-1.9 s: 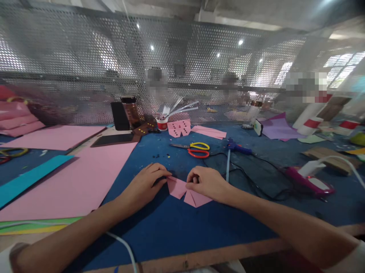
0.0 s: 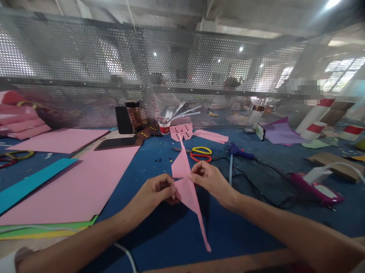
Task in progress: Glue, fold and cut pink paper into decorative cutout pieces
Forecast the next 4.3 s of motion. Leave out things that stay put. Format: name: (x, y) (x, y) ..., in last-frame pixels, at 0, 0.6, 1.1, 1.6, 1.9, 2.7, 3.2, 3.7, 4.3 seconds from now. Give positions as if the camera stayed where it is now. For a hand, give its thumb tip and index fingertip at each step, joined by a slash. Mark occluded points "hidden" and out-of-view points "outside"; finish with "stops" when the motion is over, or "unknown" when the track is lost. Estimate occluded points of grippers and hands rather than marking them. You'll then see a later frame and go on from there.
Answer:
folded pink paper glasses: (185, 180) (185, 189) (188, 192) (183, 193) (182, 192) (177, 202) (170, 187) (172, 189) (174, 191)
left hand: (180, 187)/(175, 191) (176, 192)/(178, 193) (165, 177)/(169, 165) (164, 184)/(165, 187) (164, 183)/(165, 188) (173, 196)/(175, 199) (170, 183)/(169, 184) (173, 187)/(174, 182) (172, 188)/(169, 182)
right hand: (188, 176)/(193, 174) (188, 185)/(186, 181) (190, 184)/(181, 175) (189, 182)/(184, 177) (195, 176)/(193, 174) (189, 181)/(190, 184) (185, 195)/(185, 191) (185, 193)/(185, 192) (187, 187)/(187, 189)

